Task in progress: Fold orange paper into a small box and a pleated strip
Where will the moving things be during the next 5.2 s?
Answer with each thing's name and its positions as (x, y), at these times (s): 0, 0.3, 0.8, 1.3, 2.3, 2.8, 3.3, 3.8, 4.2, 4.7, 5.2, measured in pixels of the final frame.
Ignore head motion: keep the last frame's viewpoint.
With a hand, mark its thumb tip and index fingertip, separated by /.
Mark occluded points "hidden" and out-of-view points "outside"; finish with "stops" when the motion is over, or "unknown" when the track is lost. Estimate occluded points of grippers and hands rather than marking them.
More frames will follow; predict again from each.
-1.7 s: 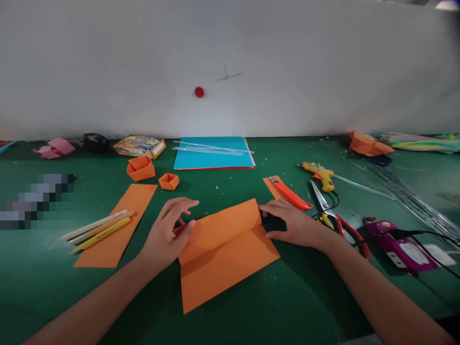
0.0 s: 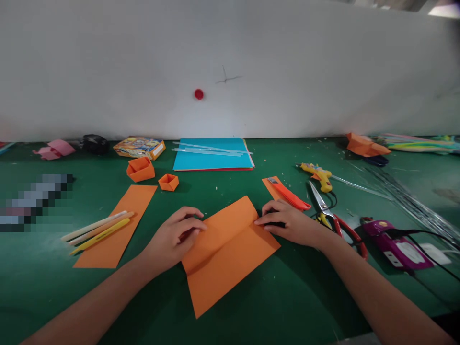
orange paper sheet with creases: (227, 249) (225, 233) (218, 218) (226, 236) (244, 251) (235, 238) stops
left hand: (196, 229)/(205, 231) (191, 228)/(201, 231) (204, 248)/(218, 238) (205, 247)/(218, 249) (198, 265)/(225, 262) (182, 258)/(217, 252) (181, 257)/(218, 253) (185, 255)/(218, 253) (206, 255)/(218, 256) (207, 255)/(218, 255) (209, 254)/(217, 240)
right hand: (266, 227)/(254, 225) (269, 216)/(256, 214) (270, 212)/(259, 204) (267, 217)/(254, 214) (269, 223)/(263, 231) (275, 210)/(273, 216) (261, 226)/(248, 222) (270, 216)/(259, 219) (269, 218)/(259, 219) (270, 219)/(259, 219) (266, 224)/(257, 217)

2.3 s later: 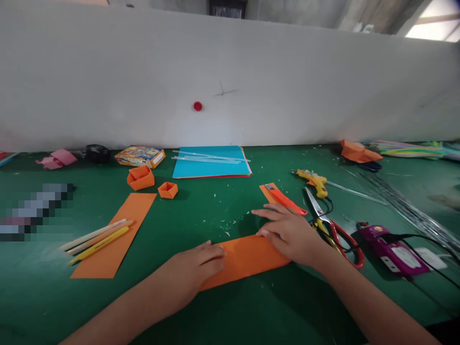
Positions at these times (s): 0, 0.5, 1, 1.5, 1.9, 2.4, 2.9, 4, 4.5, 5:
orange paper sheet with creases: (243, 259) (234, 245) (235, 250) (236, 249) (237, 249) (237, 248) (235, 248) (235, 241) stops
left hand: (197, 273)/(224, 270) (181, 267)/(216, 261) (180, 266)/(217, 261) (184, 264)/(217, 261) (204, 263)/(217, 264) (206, 263)/(216, 264) (208, 262)/(216, 248) (205, 245)/(214, 235) (210, 258)/(224, 243) (207, 254)/(222, 245)
right hand: (267, 230)/(261, 238) (273, 217)/(271, 222) (259, 233)/(246, 229) (268, 223)/(257, 226) (267, 225)/(257, 225) (268, 225)/(257, 226) (264, 231)/(255, 224) (262, 224)/(248, 224) (261, 230)/(251, 236) (260, 237)/(247, 240)

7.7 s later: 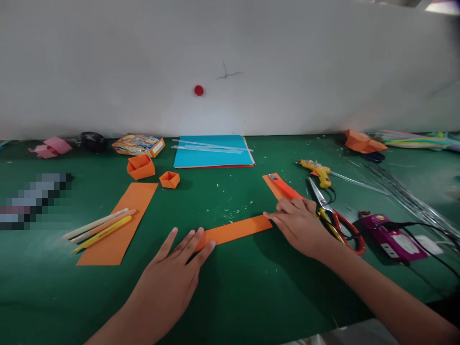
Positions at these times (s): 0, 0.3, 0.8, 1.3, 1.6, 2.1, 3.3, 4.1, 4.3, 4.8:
orange paper sheet with creases: (231, 232) (233, 229) (231, 232) (242, 256) (248, 256) (242, 239) (228, 235) (222, 245) stops
left hand: (191, 264)/(215, 246) (193, 264)/(215, 244) (195, 258)/(210, 247) (198, 245)/(209, 254) (208, 232)/(212, 239) (209, 213)/(201, 215) (217, 200)/(218, 197) (213, 208)/(214, 211) (212, 209)/(216, 210) (209, 208)/(219, 211)
right hand: (273, 217)/(262, 217) (276, 219)/(266, 216) (275, 223)/(266, 217) (249, 236)/(249, 227) (234, 244)/(245, 248) (239, 232)/(256, 237) (227, 200)/(231, 203) (230, 206)/(228, 208) (231, 206)/(226, 209) (228, 208)/(226, 212)

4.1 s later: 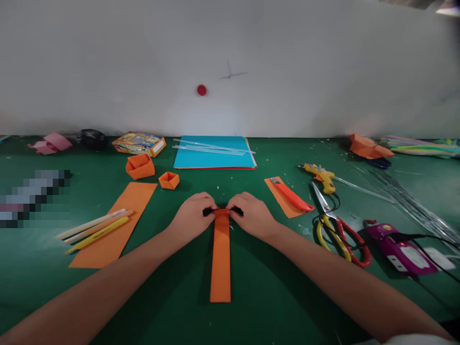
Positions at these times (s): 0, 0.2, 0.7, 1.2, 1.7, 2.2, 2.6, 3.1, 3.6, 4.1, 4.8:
orange paper sheet with creases: (221, 251) (221, 252) (222, 254) (222, 253) (227, 254) (231, 257) stops

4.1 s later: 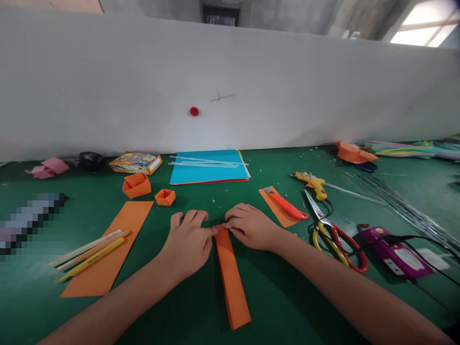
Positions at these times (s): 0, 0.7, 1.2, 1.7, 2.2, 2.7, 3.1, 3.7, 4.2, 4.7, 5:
orange paper sheet with creases: (230, 274) (230, 273) (230, 274) (230, 275) (228, 275) (223, 241) (216, 227) (217, 221) stops
left hand: (208, 232)/(218, 231) (212, 225)/(211, 232) (210, 226)/(210, 231) (218, 236)/(210, 230) (218, 234)/(216, 225) (217, 225)/(220, 216) (209, 226)/(221, 231) (209, 237)/(221, 239) (211, 237)/(220, 240) (213, 246)/(222, 246) (211, 270)/(221, 250)
right hand: (231, 229)/(226, 230) (225, 226)/(225, 228) (223, 224)/(224, 229) (222, 230)/(221, 224) (224, 232)/(224, 228) (238, 213)/(240, 218) (232, 246)/(236, 257) (225, 242)/(225, 240) (228, 241)/(223, 234) stops

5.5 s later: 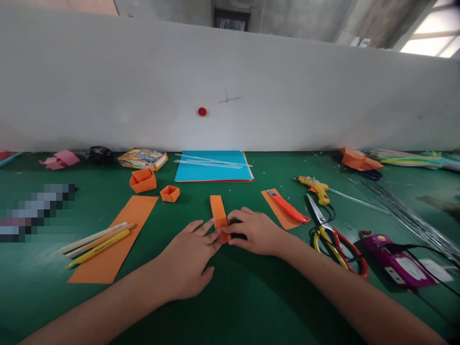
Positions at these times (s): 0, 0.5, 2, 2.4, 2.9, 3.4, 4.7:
orange paper sheet with creases: (220, 218) (219, 215) (225, 266) (226, 267) (227, 266) (227, 265) (222, 220)
left hand: (214, 265)/(227, 243) (220, 238)/(222, 235) (219, 241)/(216, 246) (220, 245)/(217, 250) (220, 249)/(218, 252) (220, 245)/(220, 248) (215, 230)/(217, 239)
right hand: (230, 242)/(224, 233) (227, 236)/(228, 233) (229, 240)/(230, 240) (228, 251)/(230, 245) (230, 250)/(227, 238) (229, 248)/(228, 238) (228, 232)/(229, 237)

